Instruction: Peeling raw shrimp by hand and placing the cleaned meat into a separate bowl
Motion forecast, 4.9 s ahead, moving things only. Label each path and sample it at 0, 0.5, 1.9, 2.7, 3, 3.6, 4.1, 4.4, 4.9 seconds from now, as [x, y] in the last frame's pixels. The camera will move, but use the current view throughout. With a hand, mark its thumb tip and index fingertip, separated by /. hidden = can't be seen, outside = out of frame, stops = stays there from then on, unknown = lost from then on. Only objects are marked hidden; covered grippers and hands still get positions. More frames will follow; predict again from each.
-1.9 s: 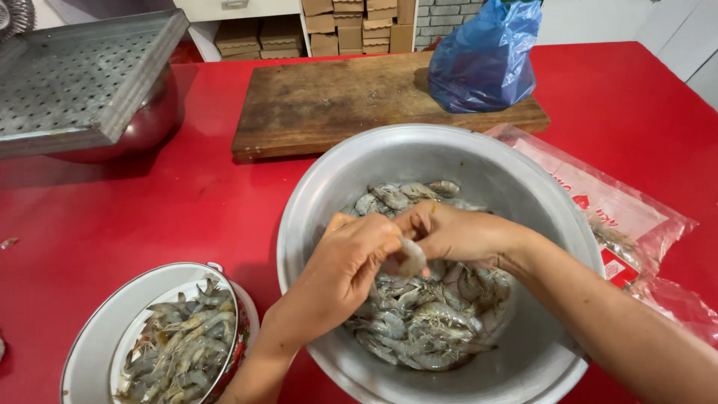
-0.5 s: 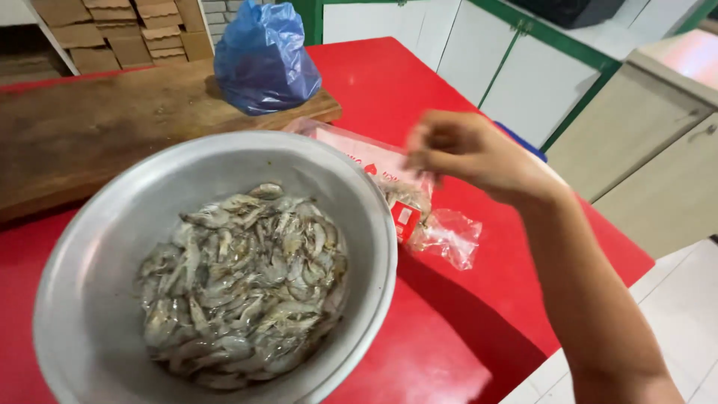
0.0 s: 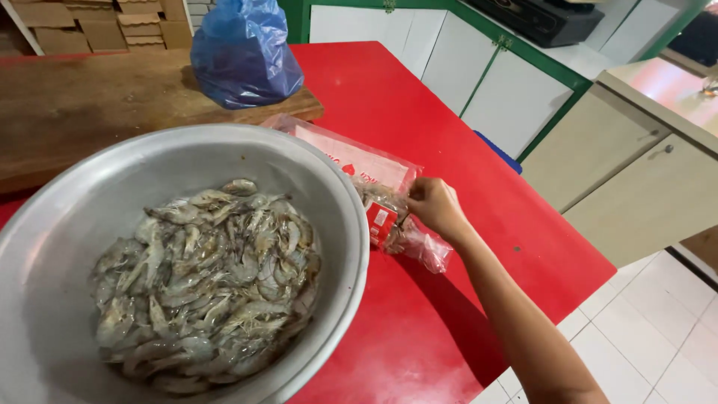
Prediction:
raw grey shrimp: hidden hidden [145, 249] [134, 263] [144, 259] [135, 247] [145, 252] [143, 256] [130, 254]
right hand: [397, 203]/[405, 200] [391, 199]/[395, 186] [177, 241]/[176, 244] [150, 264]/[163, 255] [160, 257]/[170, 250] [156, 239]/[132, 236] [166, 252]/[166, 247] [175, 250]/[175, 247] [169, 248]/[163, 248]

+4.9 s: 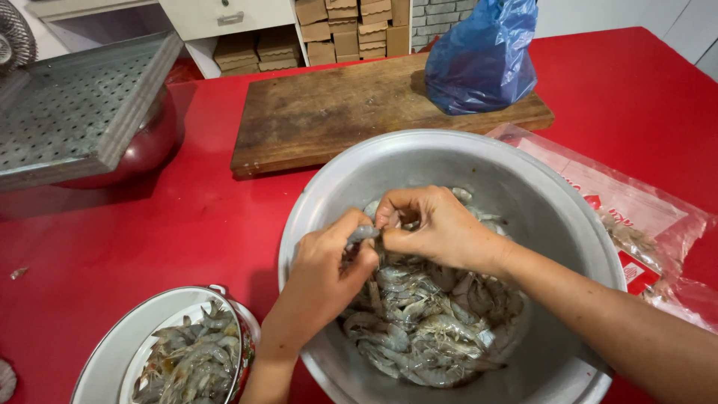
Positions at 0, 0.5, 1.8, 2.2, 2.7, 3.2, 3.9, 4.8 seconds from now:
raw grey shrimp: [362, 235] [358, 236] [350, 231] [357, 241] [363, 237] [354, 258] [366, 245] [366, 232]
left hand: [366, 248]/[371, 239] [372, 243]/[364, 239] [371, 237]/[371, 239] [375, 248]/[368, 245] [361, 246]/[372, 239] [355, 243]/[358, 259] [348, 249]/[369, 239] [372, 247]/[382, 251]
right hand: [387, 237]/[384, 236] [377, 243]/[384, 234] [370, 220]/[365, 221] [371, 245]/[380, 236] [446, 186]/[445, 193] outside outside [381, 246]/[384, 231]

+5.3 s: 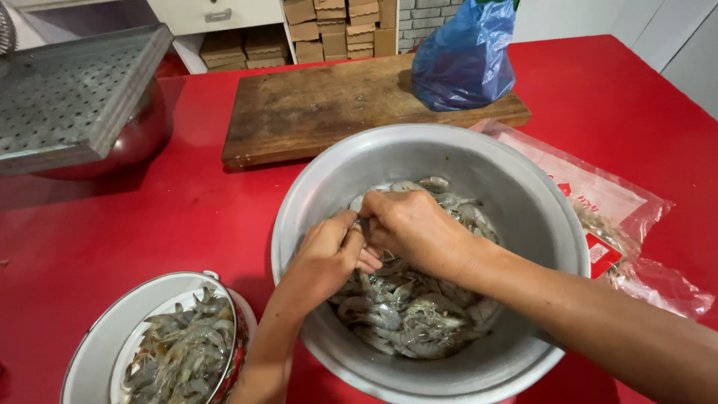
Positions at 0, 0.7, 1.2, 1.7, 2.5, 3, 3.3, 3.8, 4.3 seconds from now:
raw grey shrimp: [360, 224] [362, 216] [363, 213] [361, 220] [363, 218] [365, 224] [365, 225] [366, 224] [377, 226]
left hand: [364, 232]/[374, 245] [354, 216]/[371, 218] [375, 227]/[357, 215] [365, 226]/[366, 227] [357, 225]/[367, 236] [366, 230]/[363, 250] [367, 231]/[365, 247] [368, 231]/[373, 237] [374, 229]/[382, 231]
right hand: [375, 233]/[372, 220] [375, 215]/[370, 205] [375, 217]/[371, 205] [372, 221]/[371, 213] [405, 192]/[390, 197] [377, 233]/[370, 222] [368, 230]/[367, 223] [371, 226]/[372, 220] [387, 217]/[380, 217]

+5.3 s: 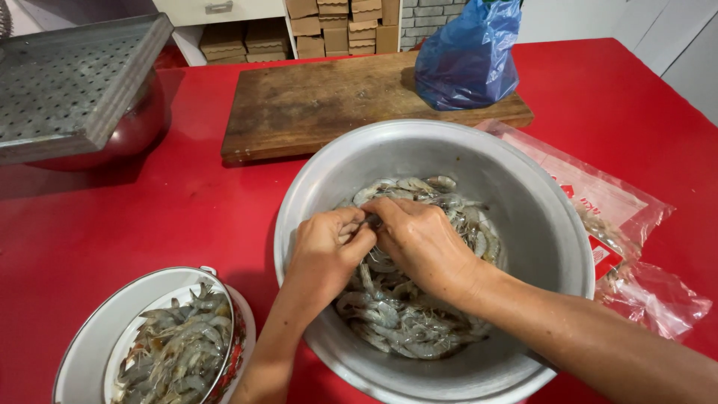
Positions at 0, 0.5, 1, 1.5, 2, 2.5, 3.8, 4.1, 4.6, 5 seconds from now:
raw grey shrimp: [370, 220] [371, 223] [368, 217] [360, 224] [365, 224] [369, 233] [384, 198] [388, 206] [223, 222] hidden
left hand: [372, 227]/[373, 225] [371, 235]/[372, 235] [358, 221]/[368, 221] [353, 207]/[372, 216] [367, 232]/[358, 242] [368, 239]/[364, 248] [365, 216]/[368, 225] [371, 212]/[363, 237] [192, 227]/[220, 259] unknown
right hand: [381, 230]/[365, 211] [384, 226]/[365, 212] [388, 219]/[363, 196] [373, 222]/[369, 211] [377, 231]/[368, 218] [387, 227]/[382, 228] [381, 204]/[373, 206] [371, 220]/[372, 222] [595, 167]/[561, 170] [658, 255]/[648, 247]

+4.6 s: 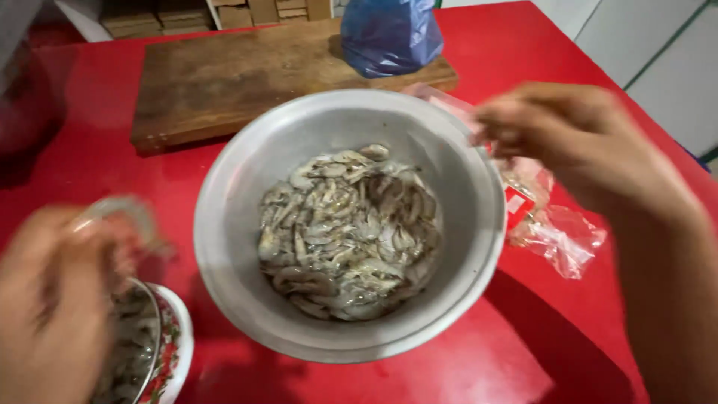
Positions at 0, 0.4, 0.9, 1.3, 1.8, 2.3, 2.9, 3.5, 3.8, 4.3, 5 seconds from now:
right hand: [500, 115]/[473, 122] [567, 196]/[560, 191] [593, 173]/[583, 159] [324, 247]/[294, 247] [288, 190]/[287, 183] [284, 205]/[273, 181] [300, 192]/[295, 197] [307, 199]/[299, 196] [304, 195]/[295, 191] [303, 188]/[292, 191] [297, 205]/[291, 196]

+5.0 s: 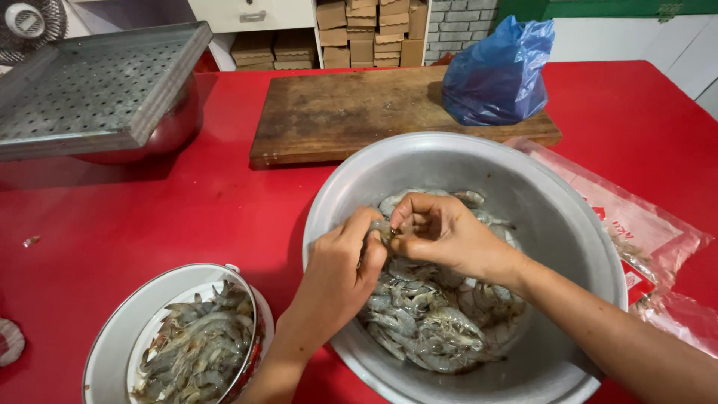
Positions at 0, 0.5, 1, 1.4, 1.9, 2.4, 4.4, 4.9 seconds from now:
left hand: [374, 238]/[381, 232] [371, 239]/[377, 232] [371, 235]/[379, 241] [367, 234]/[377, 236] [376, 243]/[374, 247] [370, 235]/[376, 240] [376, 241]/[381, 252] [376, 236]/[377, 234]
right hand: [398, 242]/[395, 232] [407, 244]/[398, 235] [397, 238]/[398, 240] [399, 216]/[398, 233] [392, 244]/[392, 237] [408, 223]/[414, 219] unknown

